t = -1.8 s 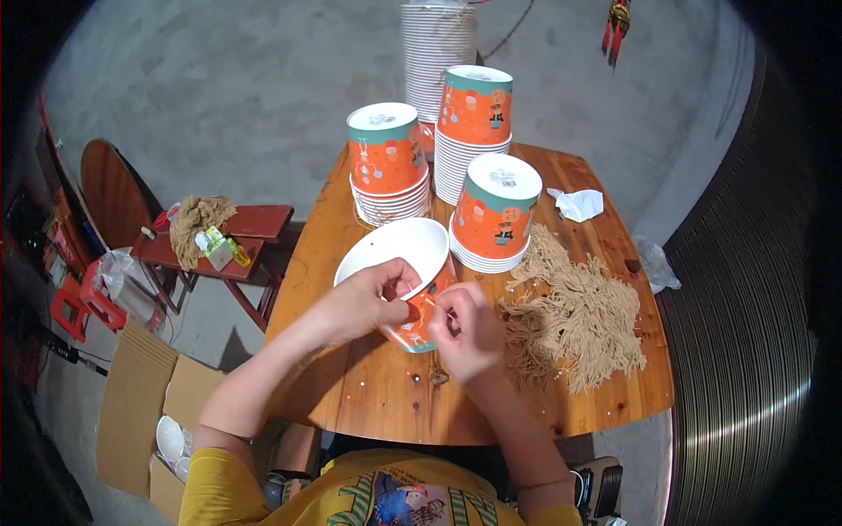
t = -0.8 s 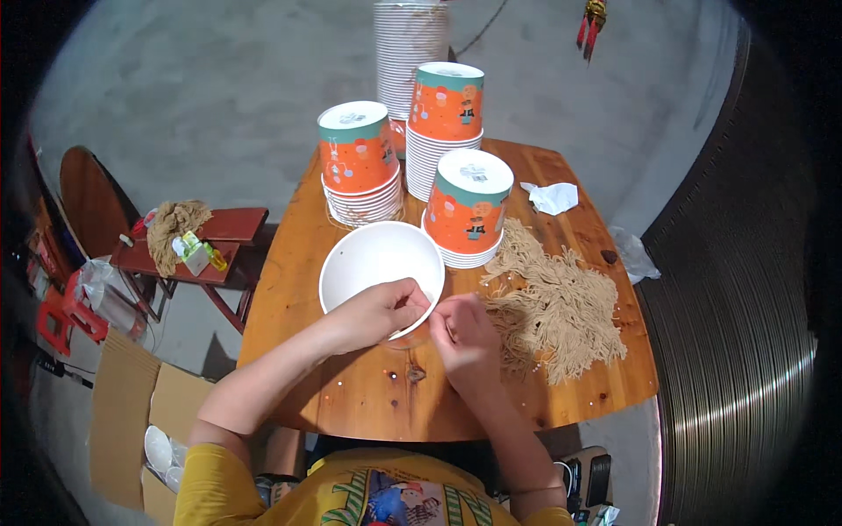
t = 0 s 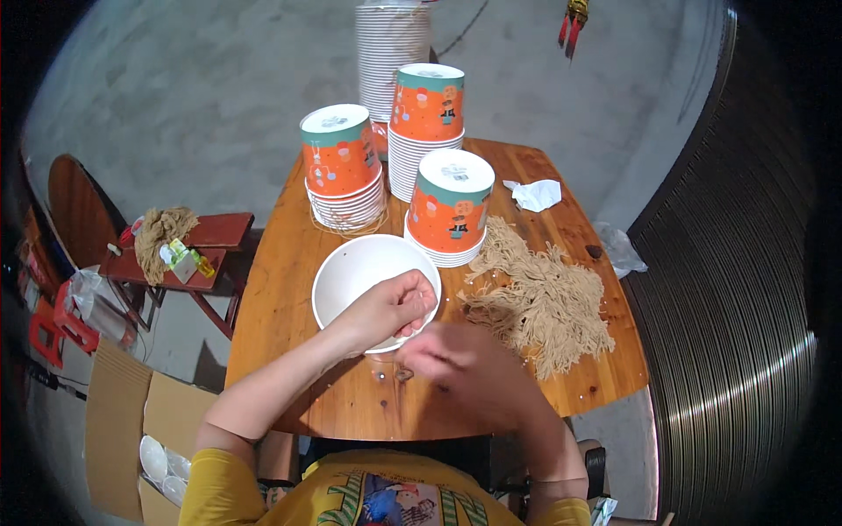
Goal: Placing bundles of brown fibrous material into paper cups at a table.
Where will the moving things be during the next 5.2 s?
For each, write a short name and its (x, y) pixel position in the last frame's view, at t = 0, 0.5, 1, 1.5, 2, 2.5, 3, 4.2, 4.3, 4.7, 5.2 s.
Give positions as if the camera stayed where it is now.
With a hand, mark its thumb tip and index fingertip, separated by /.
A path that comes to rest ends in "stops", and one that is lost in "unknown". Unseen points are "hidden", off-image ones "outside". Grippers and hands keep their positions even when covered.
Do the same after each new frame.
orange printed paper cup: (376, 295) (385, 299) (384, 298) (386, 299) (389, 297) (391, 298) (394, 294) (396, 286) stops
piece of brown twine: (424, 327) (429, 318) (437, 309) (441, 313) (444, 315) (435, 319) (442, 315) (445, 308) (445, 310) stops
left hand: (431, 304)/(427, 303) (433, 322)/(441, 320) (435, 313)/(437, 317) (434, 318)/(433, 312) (436, 322)/(440, 303) (429, 326)/(436, 306) (430, 329)/(442, 303) (436, 313)/(447, 295) (431, 314)/(440, 298) (440, 313)/(437, 304) (436, 314)/(432, 308)
right hand: (412, 366)/(413, 359) (430, 297)/(418, 300) (445, 308)/(443, 304) (442, 319)/(453, 319) (456, 317)/(447, 322) (436, 332)/(445, 326) (447, 318)/(450, 315) (442, 315)/(448, 309) (441, 316)/(448, 312) stops

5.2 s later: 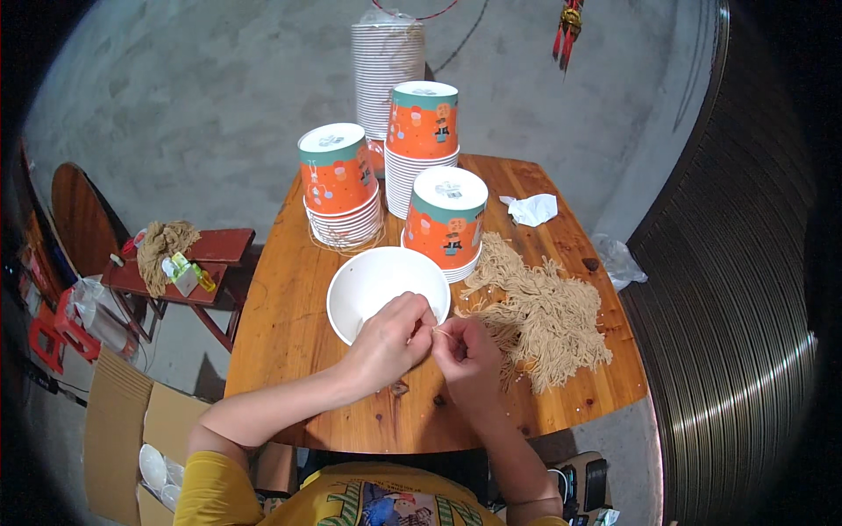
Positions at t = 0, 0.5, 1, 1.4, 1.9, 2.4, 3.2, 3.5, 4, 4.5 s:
left hand: (428, 329)/(424, 324) (429, 332)/(427, 317) (429, 328)/(428, 308) (431, 329)/(425, 306) (433, 336)/(437, 312) (435, 336)/(442, 311) (433, 335)/(442, 311) (433, 334)/(443, 310) (434, 333)/(442, 310) (425, 340)/(425, 321)
right hand: (437, 335)/(444, 333) (441, 328)/(444, 328) (444, 335)/(448, 327) (445, 340)/(448, 328) (441, 334)/(449, 329) (451, 320)/(448, 334) (451, 328)/(450, 336) (457, 330)/(459, 333) (444, 341)/(450, 333) (456, 350)/(460, 347)

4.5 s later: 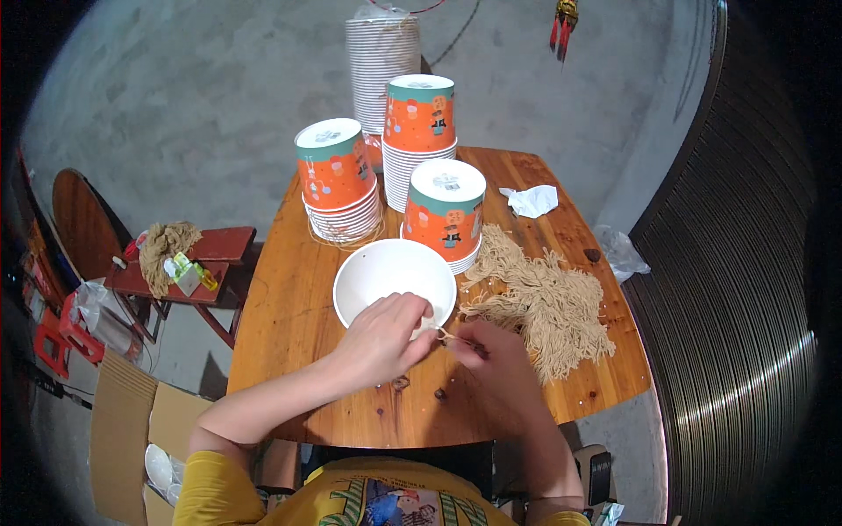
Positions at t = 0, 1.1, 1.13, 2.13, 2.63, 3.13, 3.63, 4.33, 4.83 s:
orange printed paper cup: (395, 292) (387, 290) (384, 291) (391, 290) (376, 288) (371, 284) (356, 281) stops
piece of brown twine: (447, 335) (415, 307) (413, 308) (431, 290) (404, 275) (393, 290) (379, 288) stops
left hand: (424, 333)/(423, 314) (408, 325)/(401, 328) (408, 326)/(400, 330) (366, 323)/(372, 314) (309, 292)/(325, 285) (400, 331)/(393, 310) (371, 331)/(378, 309) (387, 341)/(396, 301) (387, 342)/(397, 301)
right hand: (455, 343)/(460, 339) (422, 303)/(417, 295) (423, 302)/(418, 292) (505, 256)/(488, 258) (542, 282)/(536, 266) (525, 283)/(513, 289) (477, 301)/(472, 307) (418, 331)/(423, 328) (410, 327)/(415, 324)

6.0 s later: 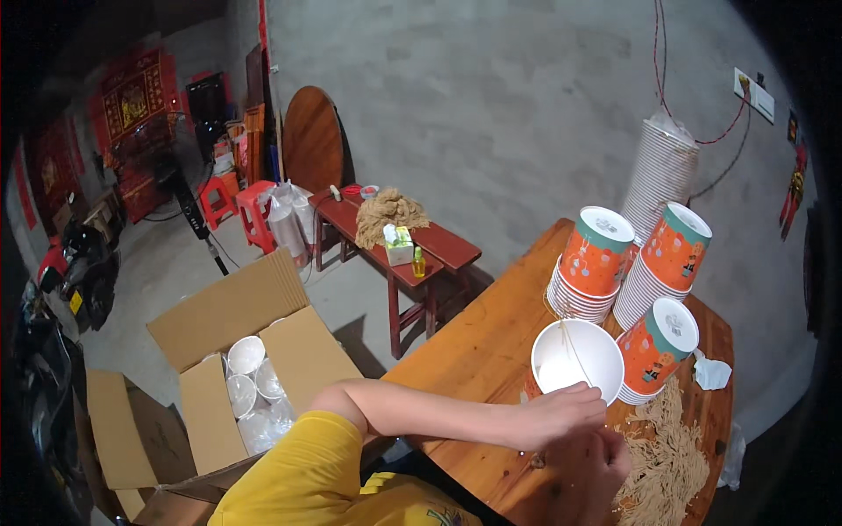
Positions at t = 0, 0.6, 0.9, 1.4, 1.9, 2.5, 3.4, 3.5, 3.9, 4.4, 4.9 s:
piece of brown twine: (576, 358) (587, 368) (590, 365) (588, 363) (602, 381) (587, 365) stops
left hand: (565, 444)/(589, 424) (581, 406)/(586, 396) (575, 406)/(583, 398) (583, 397)/(576, 398) (603, 380)/(600, 383) (598, 407)/(597, 406) (601, 405)/(602, 405) (601, 404)/(602, 404) (601, 405)/(603, 403) (593, 409)/(601, 400) (596, 410)/(613, 400)
right hand: (597, 438)/(597, 437) (587, 423)/(595, 421) (586, 417)/(592, 411) (585, 410)/(592, 408) (596, 419)/(601, 419) (602, 397)/(607, 392) (605, 414)/(610, 415) (603, 414)/(608, 415) (587, 416)/(592, 417) (601, 416)/(601, 413) (595, 413)/(599, 413)

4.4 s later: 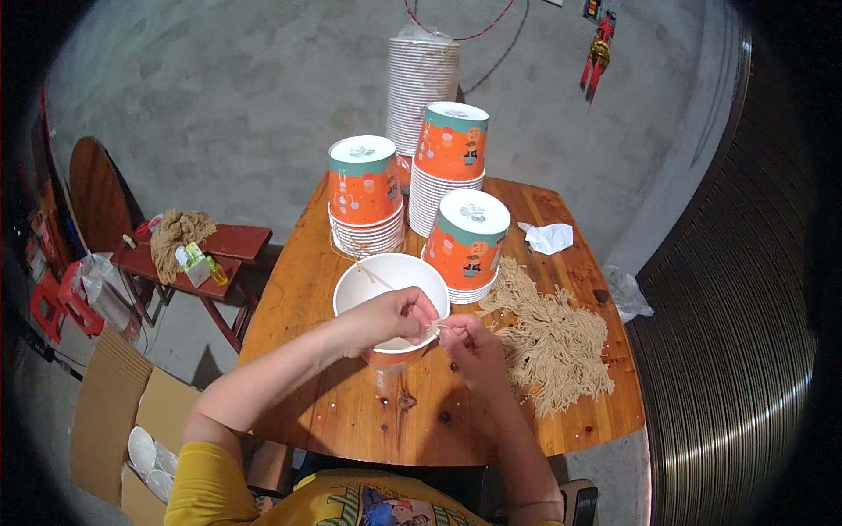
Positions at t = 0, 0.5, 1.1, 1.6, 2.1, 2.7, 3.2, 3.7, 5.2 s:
left hand: (427, 333)/(433, 320) (429, 334)/(440, 316) (426, 333)/(422, 318) (424, 336)/(426, 320) (423, 329)/(418, 322) (419, 326)/(414, 321) (419, 324)/(411, 321) (424, 326)/(424, 299) (429, 332)/(437, 312)
right hand: (442, 334)/(441, 331) (434, 334)/(439, 332) (429, 335)/(435, 336) (431, 334)/(438, 334) (428, 334)/(436, 334) (428, 336)/(436, 335) (427, 336)/(435, 334) (433, 329)/(436, 330) (452, 327)/(457, 325)

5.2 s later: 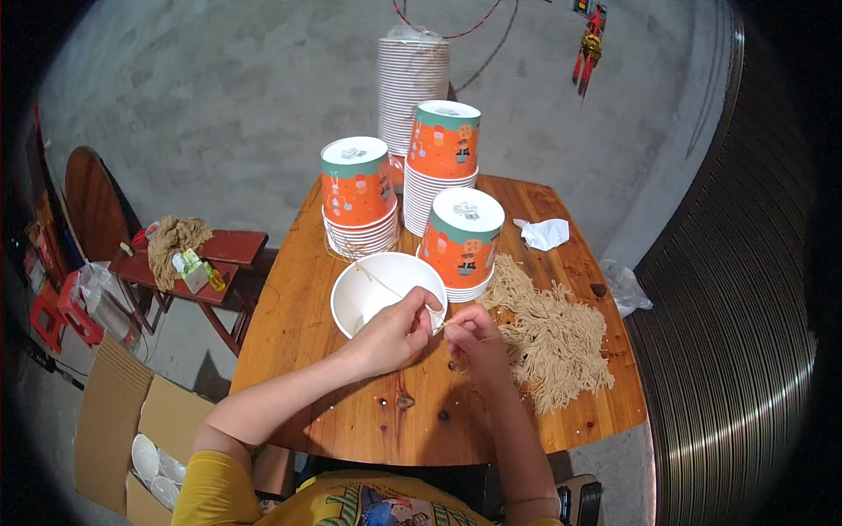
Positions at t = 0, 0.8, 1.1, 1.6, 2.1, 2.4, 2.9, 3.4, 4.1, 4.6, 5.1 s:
orange printed paper cup: (388, 304) (396, 307) (398, 302) (400, 299) (394, 297) (389, 302) (332, 353) (352, 134) (355, 171) stops
piece of brown twine: (401, 296) (415, 305) (417, 294) (416, 293) (418, 283) (422, 285) (385, 232) (363, 199) hidden hidden hidden
orange printed paper cup: (460, 238) (460, 238) (460, 238) (460, 238) (460, 238) (460, 238) (460, 238) (460, 238) (454, 237) (458, 230) (465, 201)
left hand: (424, 332)/(432, 312) (422, 357)/(415, 343) (401, 352)/(399, 342) (422, 353)/(423, 339) (414, 343)/(422, 333) (404, 349)/(409, 345) (344, 274)/(359, 273) (287, 245)/(302, 241) (352, 272)/(363, 273) (412, 285)/(419, 281) (410, 269)/(421, 270)
right hand: (448, 326)/(453, 324) (462, 325)/(459, 323) (444, 331)/(442, 326) (429, 345)/(438, 338) (431, 346)/(421, 327) (422, 353)/(409, 332) (408, 334)/(402, 335) (398, 165)/(398, 173) (443, 222)/(465, 184) (456, 218)/(466, 203) (469, 195)/(480, 176)

